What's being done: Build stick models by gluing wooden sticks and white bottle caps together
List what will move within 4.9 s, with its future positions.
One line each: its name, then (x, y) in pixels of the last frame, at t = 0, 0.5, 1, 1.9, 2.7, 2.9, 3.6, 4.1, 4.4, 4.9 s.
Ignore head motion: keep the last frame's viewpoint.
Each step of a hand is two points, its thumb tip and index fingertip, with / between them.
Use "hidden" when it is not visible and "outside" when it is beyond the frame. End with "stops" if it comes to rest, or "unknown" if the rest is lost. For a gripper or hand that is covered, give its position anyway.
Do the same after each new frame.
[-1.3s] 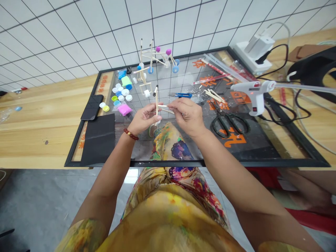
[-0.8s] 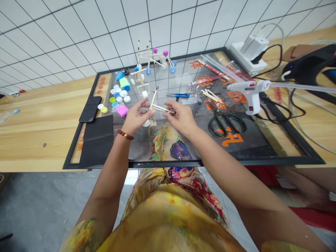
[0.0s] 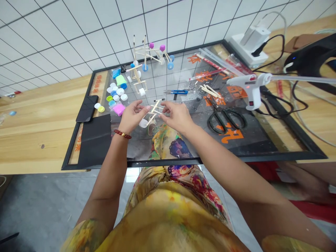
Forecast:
wooden stick frame with white bottle cap wheel: (153, 112) (154, 113) (151, 105) (151, 110) (143, 108) (152, 112) (148, 106) (149, 105) (149, 106) (154, 112)
left hand: (150, 107)/(144, 101) (157, 122)/(150, 105) (151, 113)/(154, 100) (158, 121)/(162, 112) (151, 114)/(157, 104) (155, 119)/(165, 111) (150, 103)/(155, 99) (128, 96)/(140, 96) (143, 104)/(138, 96) (161, 121)/(153, 103)
right hand: (161, 116)/(159, 106) (161, 116)/(162, 111) (164, 105)/(163, 104) (161, 108)/(161, 106) (159, 108)/(162, 95) (162, 102)/(165, 93) (159, 96)/(161, 96) (161, 99)/(162, 99) (157, 100)/(158, 101) (157, 103)/(158, 103)

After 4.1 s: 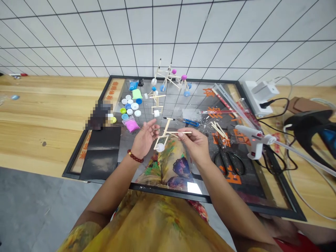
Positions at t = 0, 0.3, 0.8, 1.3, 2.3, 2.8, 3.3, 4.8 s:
wooden stick frame with white bottle cap wheel: (165, 134) (165, 135) (167, 139) (163, 145) (165, 146) (162, 148) stops
left hand: (148, 121)/(157, 121) (160, 132)/(156, 121) (172, 149)/(167, 130) (162, 157)/(165, 133) (170, 149)/(172, 137) (170, 146)/(171, 142) (169, 155)/(165, 137) (163, 155)/(161, 138)
right hand: (178, 134)/(178, 131) (174, 132)/(174, 131) (172, 133)/(172, 132) (169, 136)/(170, 135) (172, 145)/(168, 137) (167, 146)/(167, 143) (166, 145)/(167, 147) (169, 144)/(165, 135)

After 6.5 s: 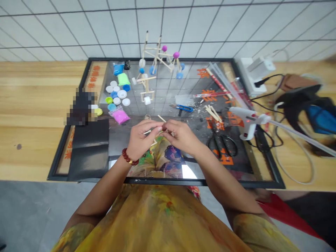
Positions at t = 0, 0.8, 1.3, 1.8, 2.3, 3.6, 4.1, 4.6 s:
wooden stick frame with white bottle cap wheel: (155, 134) (160, 134) (160, 132) (160, 133) (161, 132) (162, 130) stops
single wooden stick: hidden (211, 108) (180, 125) (171, 129) (194, 85) hidden (163, 63) (163, 64)
left hand: (162, 128)/(166, 126) (163, 127)/(165, 126) (160, 129)/(166, 123) (160, 130)/(166, 122) (161, 130)/(167, 123) (160, 132)/(168, 124) (160, 133)/(167, 125) (160, 135)/(169, 125)
right hand: (164, 132)/(163, 133) (216, 111)/(212, 114) (181, 127)/(179, 117) (169, 132)/(169, 128) (188, 89)/(192, 90) unknown

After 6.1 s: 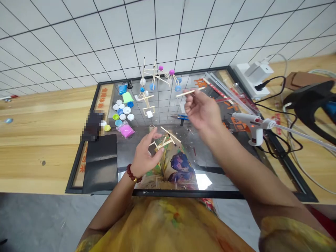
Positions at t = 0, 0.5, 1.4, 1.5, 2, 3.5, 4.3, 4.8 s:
wooden stick frame with white bottle cap wheel: (159, 146) (158, 148) (158, 146) (158, 145) (159, 143) (160, 132) (155, 131) (148, 127)
single wooden stick: (190, 92) (196, 133) (169, 144) (169, 143) (169, 154) (186, 126) (183, 123) (178, 126)
left hand: (161, 149)/(158, 128) (155, 162)/(147, 137) (154, 157)/(150, 144) (156, 157)/(149, 144) (152, 148)/(157, 141) (159, 137)/(164, 133) (148, 129)/(162, 133) (146, 128)/(153, 124)
right hand: (192, 91)/(192, 92) (200, 129)/(199, 131) (162, 153)/(163, 151) (161, 152)/(163, 152) (159, 147)/(162, 147) (174, 131)/(175, 126) (178, 120)/(174, 120) (181, 124)/(183, 124)

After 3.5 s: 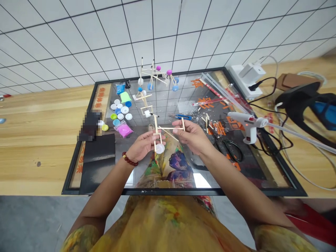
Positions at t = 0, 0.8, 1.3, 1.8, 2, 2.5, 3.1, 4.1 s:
wooden stick frame with white bottle cap wheel: (158, 131) (153, 130) (146, 126) (149, 127) (150, 127) (152, 129) (151, 130) (148, 130)
single wooden stick: (183, 125) (180, 122) (176, 125) (165, 127) (165, 127) (166, 129) (164, 131) (163, 134)
left hand: (157, 136)/(162, 132) (146, 128)/(160, 132) (144, 127)/(151, 124) (148, 131)/(154, 125) (149, 133)/(155, 126) (156, 138)/(157, 125) (154, 135)/(156, 126) (152, 134)/(155, 131)
right hand: (172, 130)/(173, 125) (176, 119)/(172, 120) (179, 122)/(181, 123) (167, 127)/(168, 126) (167, 128)/(167, 127) (170, 129)/(168, 130) stops

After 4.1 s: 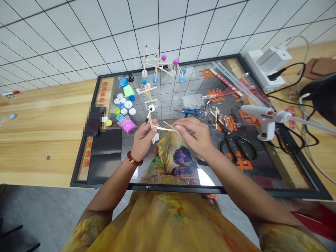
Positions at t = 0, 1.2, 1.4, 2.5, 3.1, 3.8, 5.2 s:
wooden stick frame with white bottle cap wheel: (152, 125) (157, 129) (158, 130) (157, 130) (157, 131) stops

